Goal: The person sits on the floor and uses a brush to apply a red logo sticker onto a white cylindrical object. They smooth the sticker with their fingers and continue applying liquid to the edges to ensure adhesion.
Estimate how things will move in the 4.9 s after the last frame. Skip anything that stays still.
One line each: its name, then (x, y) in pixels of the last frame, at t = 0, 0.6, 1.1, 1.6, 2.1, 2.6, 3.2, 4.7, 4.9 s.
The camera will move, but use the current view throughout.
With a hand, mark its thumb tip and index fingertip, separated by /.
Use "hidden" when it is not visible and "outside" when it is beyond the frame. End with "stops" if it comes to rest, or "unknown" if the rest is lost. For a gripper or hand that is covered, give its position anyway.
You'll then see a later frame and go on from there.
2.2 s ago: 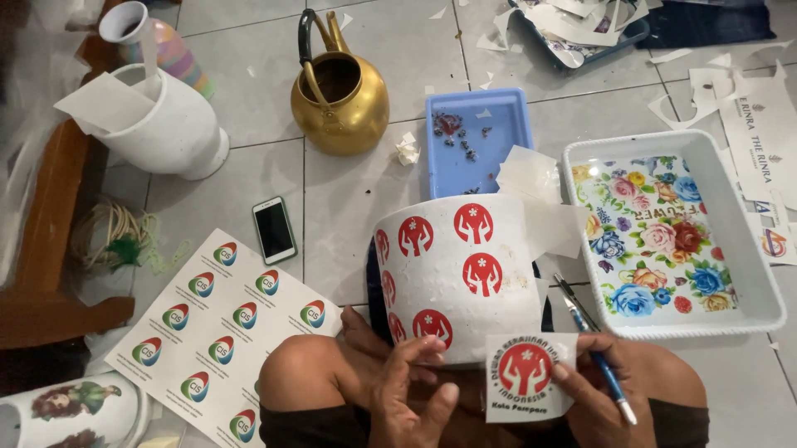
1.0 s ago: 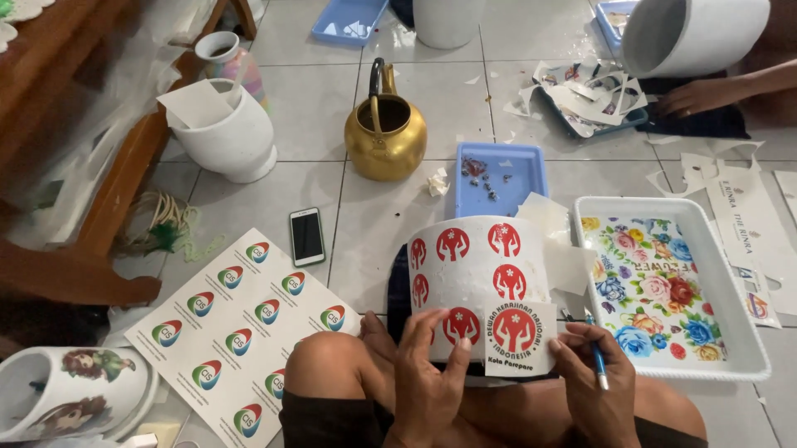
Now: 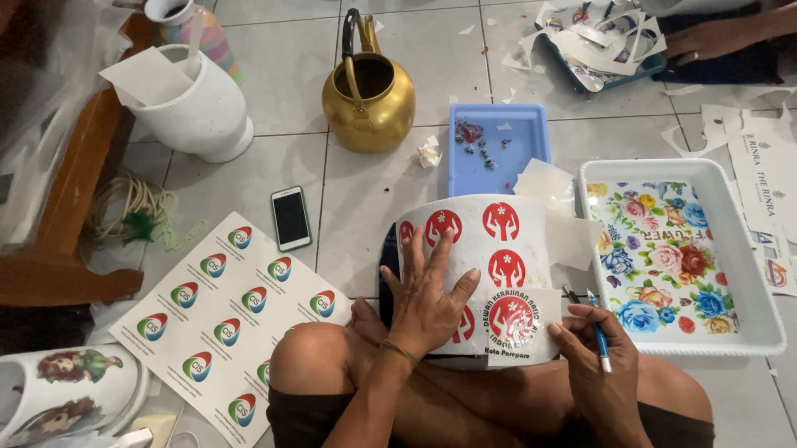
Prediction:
white square decal backing paper: (523, 327) (528, 325) (533, 324) (540, 325) (545, 329) (550, 327) (553, 328) (547, 323) (547, 323)
blue-handled craft tool: (599, 333) (604, 333) (609, 332) (616, 335) (609, 337) (615, 338) (618, 339) (590, 325) (590, 326)
left hand: (475, 270)/(451, 230) (496, 278)/(447, 210) (510, 270)/(464, 190) (504, 293)/(463, 191) (514, 286)/(465, 190) (516, 344)/(511, 307) (512, 342)/(511, 310) (522, 396)/(491, 328) (522, 394)/(491, 328)
right hand: (554, 327)/(567, 312) (561, 325)/(572, 312) (569, 322)/(579, 310) (576, 322)/(586, 309) (567, 329)/(584, 308) (570, 327)/(586, 306) (574, 327)/(590, 307) (540, 320)/(570, 293) (541, 320)/(571, 294)

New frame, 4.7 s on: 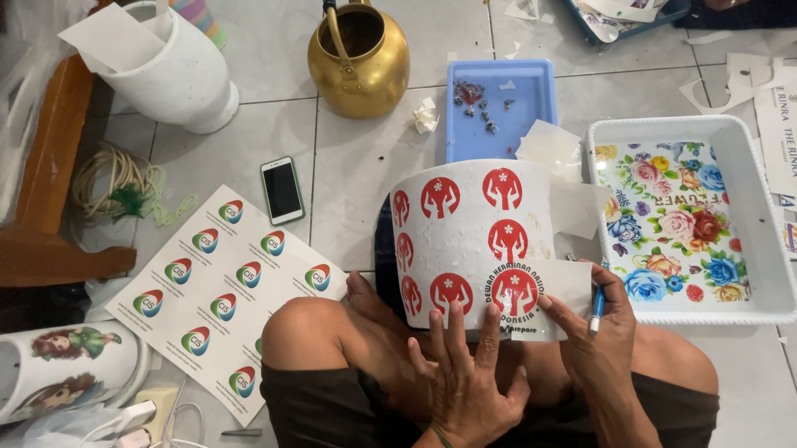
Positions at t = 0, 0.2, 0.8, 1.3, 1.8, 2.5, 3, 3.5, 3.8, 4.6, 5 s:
white square decal backing paper: (552, 300) (551, 300) (554, 298) (555, 295) (589, 299) (644, 295) (637, 297) (626, 293) (618, 285) (549, 150) (549, 150)
blue-handled craft tool: (598, 302) (597, 303) (599, 302) (606, 300) (640, 310) (699, 312) (692, 314) (674, 308) (665, 303) (645, 227) (630, 311)
left hand: (523, 374)/(492, 307) (524, 372)/(491, 306) (524, 373)/(492, 307) (540, 372)/(499, 293) (537, 349)/(505, 277) (538, 355)/(520, 283) (536, 358)/(518, 282) (449, 347)/(392, 292) (358, 315)/(315, 282) (363, 299)/(328, 275) (407, 287)/(350, 230)
right hand: (544, 297)/(577, 269) (545, 298)/(578, 269) (545, 297)/(582, 269) (567, 287)/(585, 269) (603, 293)/(626, 278) (661, 286)/(689, 276) (655, 288)/(683, 278) (644, 282)/(667, 275) (636, 277)/(657, 270) (634, 199)/(629, 196) (677, 325)/(620, 275)

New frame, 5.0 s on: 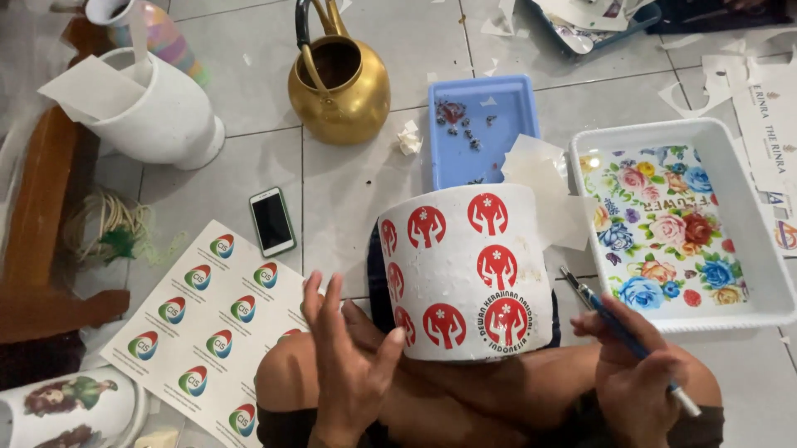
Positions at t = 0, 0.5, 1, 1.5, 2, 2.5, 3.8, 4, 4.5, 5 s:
blue-handled craft tool: (629, 340) (595, 321) (568, 296) (569, 303) (582, 321) (589, 334) (576, 332) (588, 343) (635, 337) (584, 282)
left hand: (400, 331)/(339, 276) (506, 296)/(426, 220) (500, 292)/(427, 224) (495, 292)/(424, 227) (496, 294)/(419, 232) (497, 294)/(415, 235) (506, 341)/(434, 280) (483, 352)/(412, 293) (473, 362)/(384, 305) (514, 319)/(411, 268)
right hand: (676, 355)/(616, 300) (554, 300)/(569, 275) (518, 295)/(550, 265) (521, 304)/(553, 276) (544, 314)/(562, 295) (550, 327)/(570, 306) (531, 327)/(563, 299) (556, 327)/(577, 300) (611, 314)/(579, 299) (521, 301)/(523, 296)

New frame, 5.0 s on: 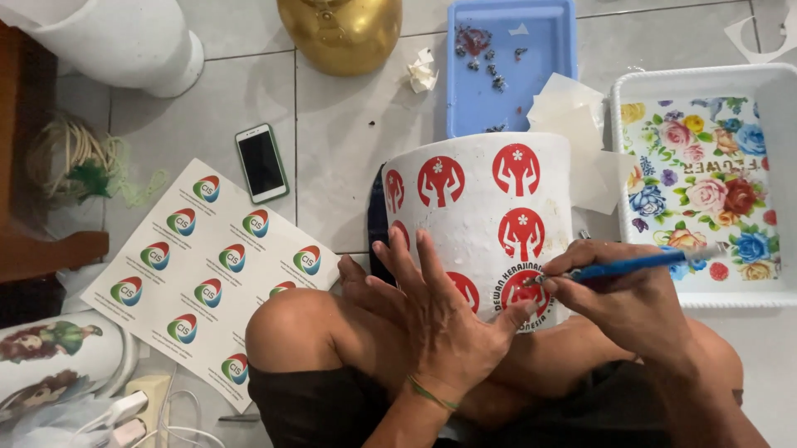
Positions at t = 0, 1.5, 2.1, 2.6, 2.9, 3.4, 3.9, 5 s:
blue-handled craft tool: (626, 265) (570, 230) (570, 222) (572, 220) (576, 216) (587, 216) (596, 222) (618, 239)
right hand: (545, 281)/(548, 274) (516, 268)/(522, 273) (521, 258)/(530, 269) (517, 263)/(537, 267) (522, 257)/(541, 263) (530, 250)/(539, 251) (537, 250)/(548, 249) (557, 245)/(561, 257)

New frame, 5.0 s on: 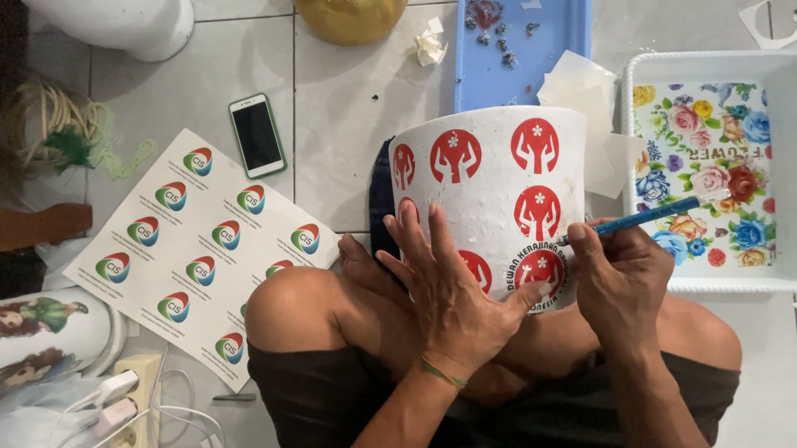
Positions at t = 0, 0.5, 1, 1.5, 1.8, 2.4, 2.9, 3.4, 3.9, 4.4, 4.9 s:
white cylindrical pot with red logos: (488, 212) (486, 210) (487, 209) (491, 211) (496, 210) (498, 208) (496, 206) (495, 205) (493, 206) (471, 206) (467, 206)
blue-handled craft tool: (640, 218) (646, 230) (658, 253) (656, 288) (663, 270) (660, 263) (656, 262) (655, 261) (652, 257) (595, 257) (600, 257)
left hand: (542, 282)/(431, 209) (544, 282)/(429, 209) (547, 284)/(427, 207) (551, 285)/(525, 228) (549, 281)/(547, 245) (544, 279)/(546, 243) (543, 278)/(542, 242) (542, 276)/(541, 241) (539, 275)/(539, 243) (497, 279)/(487, 245) (498, 280)/(486, 245)
right hand: (577, 223)/(578, 236) (580, 227)/(579, 245) (593, 237)/(591, 249) (592, 262)/(593, 261) (585, 257)/(587, 254) (583, 246)/(578, 248) (578, 246)/(574, 247) (577, 244)/(572, 247) (571, 246)/(569, 245) (520, 248)/(523, 246) (524, 246)/(527, 245)

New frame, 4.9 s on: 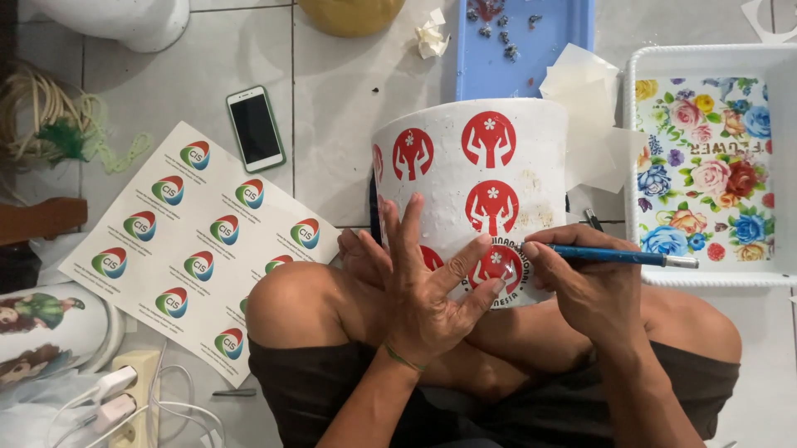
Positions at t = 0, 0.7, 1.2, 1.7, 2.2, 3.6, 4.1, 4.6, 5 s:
blue-handled craft tool: (604, 254) (610, 268) (612, 279) (610, 294) (605, 307) (594, 343) (589, 342) (581, 359) (574, 360)
right hand: (527, 243)/(530, 242) (534, 247)/(535, 247) (537, 254)/(536, 254) (538, 266)/(537, 261) (537, 271)/(539, 269) (525, 280)/(547, 295) (528, 281)/(540, 296) (530, 289)/(538, 302) (531, 294)/(540, 307)

